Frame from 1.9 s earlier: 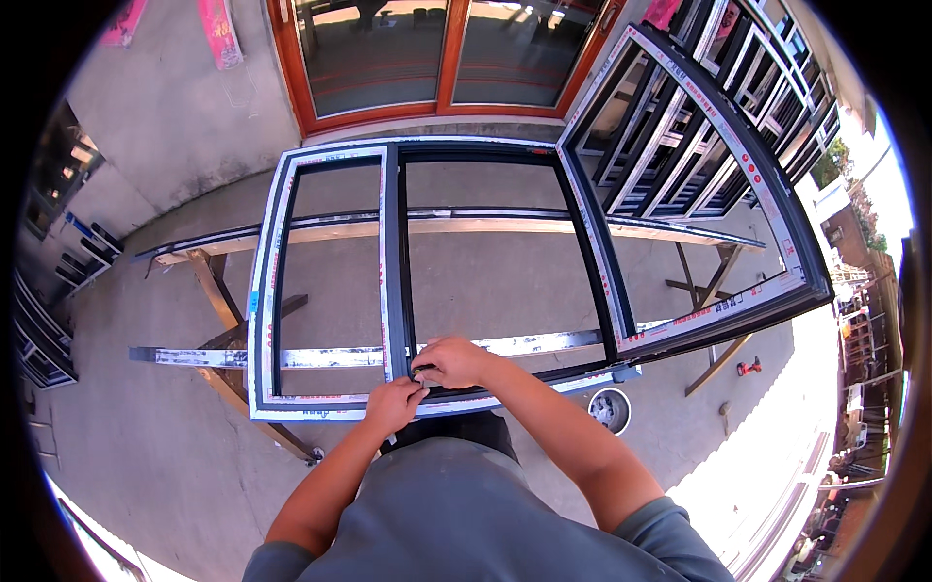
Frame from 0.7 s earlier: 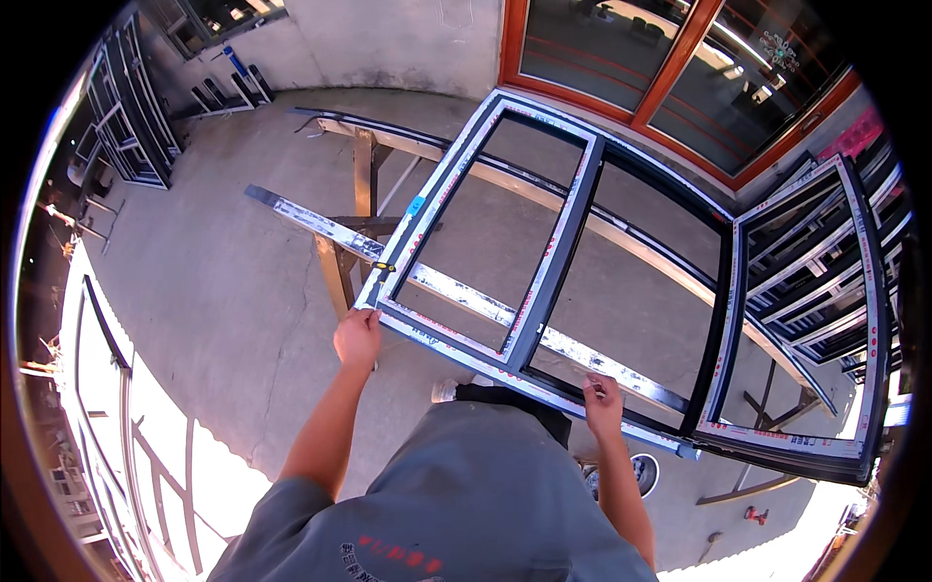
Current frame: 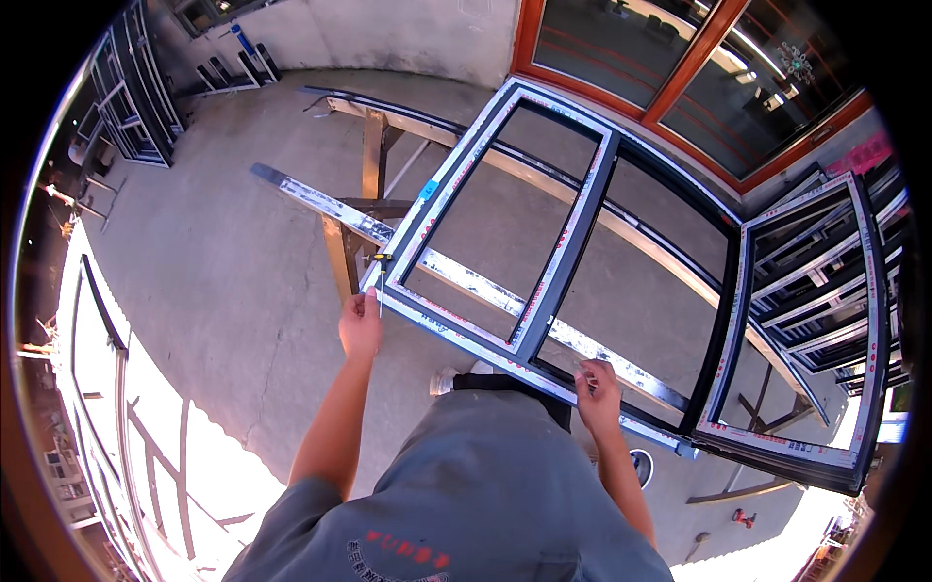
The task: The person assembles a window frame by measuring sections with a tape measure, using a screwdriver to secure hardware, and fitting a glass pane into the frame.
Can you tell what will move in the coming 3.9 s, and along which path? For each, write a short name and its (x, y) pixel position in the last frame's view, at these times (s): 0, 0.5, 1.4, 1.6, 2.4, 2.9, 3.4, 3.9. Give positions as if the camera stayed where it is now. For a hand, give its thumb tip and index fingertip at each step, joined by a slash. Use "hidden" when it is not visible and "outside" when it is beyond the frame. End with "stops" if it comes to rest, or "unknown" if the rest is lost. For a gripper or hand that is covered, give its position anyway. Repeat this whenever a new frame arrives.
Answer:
hinged black window sash with handle: (804, 329) (804, 329) (788, 347) (795, 343) (793, 332) (795, 328) (795, 330) (804, 333)
small corner fitting: (591, 381) (558, 350) (859, 500) (865, 486) (859, 482) (856, 481) hidden hidden
left hand: (371, 290)/(368, 298) (546, 333)/(566, 319) (823, 478)/(845, 405) (831, 492)/(861, 404) (832, 491)/(864, 397) (842, 483)/(867, 404) (843, 481)/(866, 402) (833, 489)/(864, 404)
right hand: (578, 375)/(582, 364) (558, 387)/(570, 364) unknown

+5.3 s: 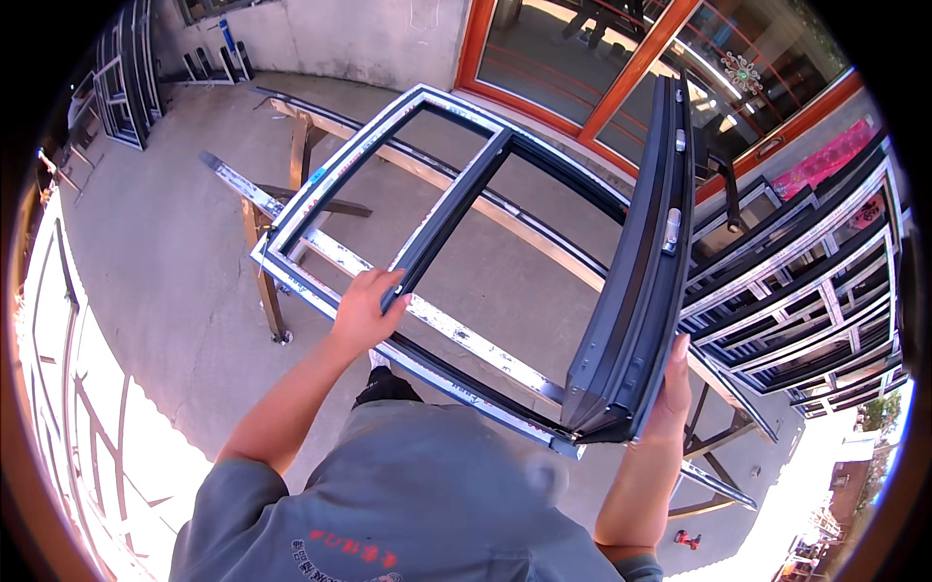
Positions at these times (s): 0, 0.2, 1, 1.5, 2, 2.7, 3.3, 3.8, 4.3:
hinged black window sash with handle: (641, 276) (538, 226) (498, 235) (502, 242) (501, 247) (501, 250) (495, 260) (500, 257) (495, 252)
left hand: (406, 298)/(401, 274) (370, 288)/(372, 269) (416, 303)/(424, 294) (423, 287)/(435, 267) (427, 291)/(439, 270) (419, 271)/(436, 246) (421, 262)/(436, 242) (425, 281)/(437, 264) (428, 285)/(439, 272)
right hand: (685, 333)/(628, 316) (485, 281)/(489, 297) (448, 326)/(456, 323) (442, 328)/(452, 329) (441, 331)/(453, 329) (436, 330)/(452, 331) (439, 334)/(457, 334) (437, 333)/(455, 334) (432, 330)/(447, 331)

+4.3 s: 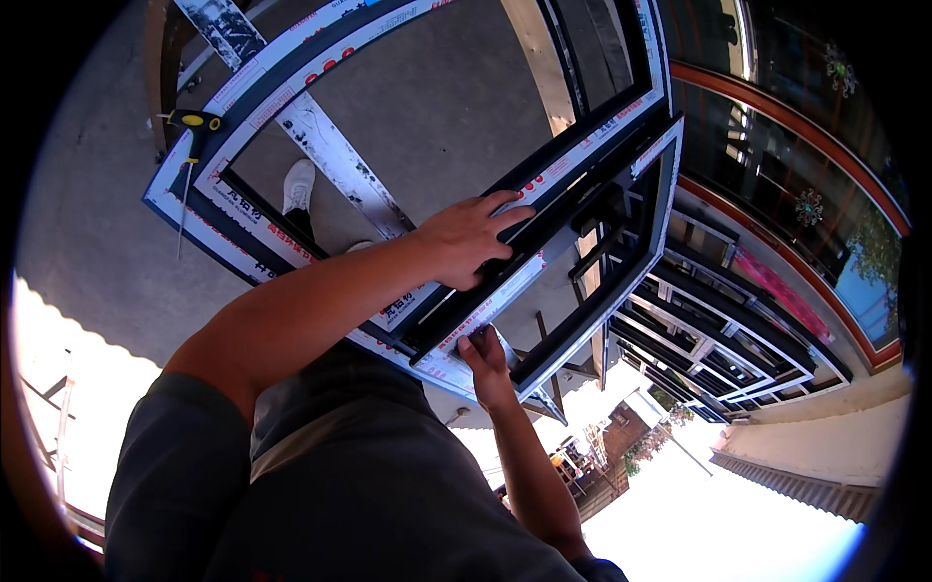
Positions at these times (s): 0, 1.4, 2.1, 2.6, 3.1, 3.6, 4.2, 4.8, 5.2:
hinged black window sash with handle: (571, 274) (581, 257) (618, 251) (612, 252) (611, 250) (606, 241) (593, 237) (598, 238) (608, 245)
left hand: (474, 273)/(496, 260) (483, 225)/(513, 206) (620, 143)/(641, 125) (624, 136)/(632, 130) (620, 140)/(625, 132) (620, 141)/(653, 112) (624, 142)/(651, 108) (623, 148)/(643, 129) (625, 149)/(639, 141)
right hand: (460, 337)/(463, 318) (482, 248)/(515, 255) (502, 278)/(528, 283) (498, 281)/(538, 290) (495, 279)/(534, 288) (485, 267)/(529, 280) (474, 266)/(520, 270) (485, 269)/(522, 276) (493, 282)/(525, 287)

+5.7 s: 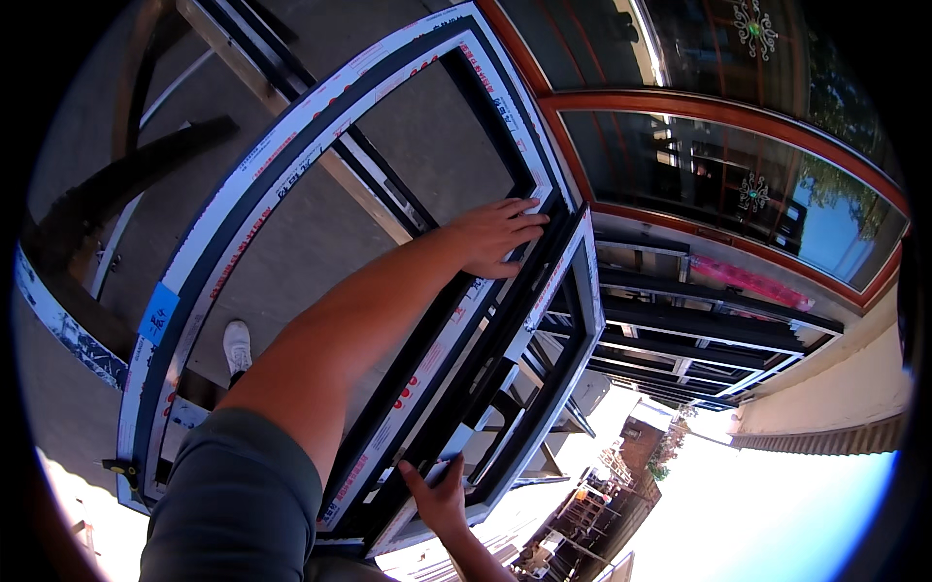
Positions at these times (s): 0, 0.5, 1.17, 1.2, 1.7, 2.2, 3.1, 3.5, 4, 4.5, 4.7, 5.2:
hinged black window sash with handle: (514, 386) (503, 379) (505, 379) (505, 379) (504, 387) (562, 436) (630, 502) (623, 479) stops
black and yellow T-handle hex key: (125, 470) (125, 470) (125, 470) (125, 470) (125, 470) (125, 470) (125, 470) (125, 470) (112, 420) (169, 490) (333, 563) (454, 569)
left hand: (515, 264)/(540, 229) (524, 255)/(546, 218) (523, 255)/(545, 218) (522, 255)/(545, 218) (492, 268)/(509, 238) (377, 490)/(377, 451) (313, 481)/(292, 446) (311, 504)/(286, 486) (138, 436)/(123, 432) (173, 496)/(159, 497) (296, 563)/(286, 563) (405, 561)/(403, 559)
right hand: (401, 466)/(448, 445) (394, 457)/(435, 444) (392, 454)/(437, 441) (391, 454)/(438, 439) (382, 440)/(409, 437) (546, 532)/(525, 481) (678, 530)/(665, 521) (661, 527)/(654, 513) (443, 554)/(437, 551) (399, 550)/(412, 530) (394, 579)/(417, 563) (441, 561)/(462, 547)

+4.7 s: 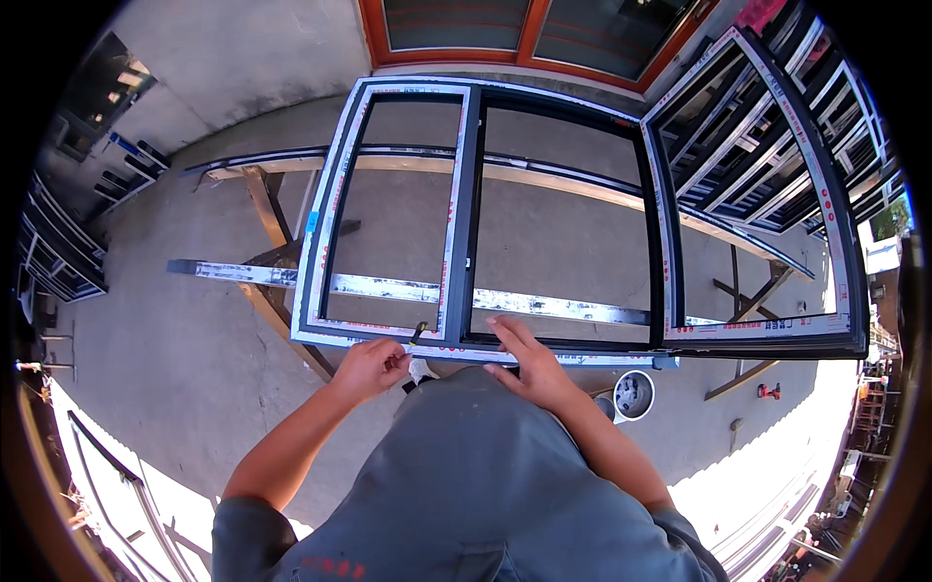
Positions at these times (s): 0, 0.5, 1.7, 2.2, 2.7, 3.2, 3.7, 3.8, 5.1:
black and yellow T-handle hex key: (418, 332) (546, 331) (505, 249) (501, 250) (498, 248) (494, 247) (482, 252) stops
left hand: (405, 361)/(395, 359) (515, 355)/(508, 348) (469, 272)/(438, 249) stops
right hand: (495, 366)/(494, 322) (546, 340)/(551, 307) (506, 260)/(503, 251) (503, 258)/(500, 250) (500, 256)/(496, 248) (497, 256)/(492, 247) (490, 260)/(480, 251) (487, 257)/(476, 247) (491, 266)/(480, 242)

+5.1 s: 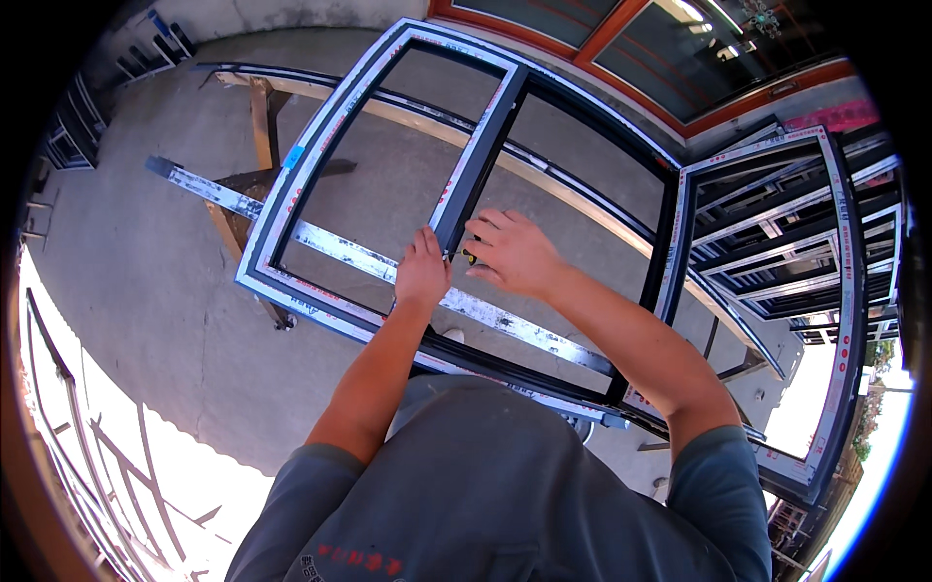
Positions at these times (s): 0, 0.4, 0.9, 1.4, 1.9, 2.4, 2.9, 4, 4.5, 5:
black and yellow T-handle hex key: (470, 255) (466, 253) (462, 260) (472, 255) (461, 252) (471, 259) (454, 256) (527, 285) (567, 244) (588, 152)
left hand: (444, 265)/(423, 228) (444, 264)/(424, 228) (449, 259)/(422, 227) (449, 258)/(423, 227) (450, 258)/(422, 228) (450, 258)/(423, 227) (449, 261)/(423, 228) (443, 259)/(418, 227) (498, 156)/(472, 127) (510, 122)/(484, 100)
right hand: (470, 269)/(466, 240) (464, 232)/(466, 224) (471, 273)/(464, 256) (468, 229)/(477, 215) (463, 259)/(468, 246) (475, 258)/(464, 246) (450, 263)/(466, 257) (529, 286)/(517, 268) (564, 244)/(556, 223) (577, 146)/(573, 135)

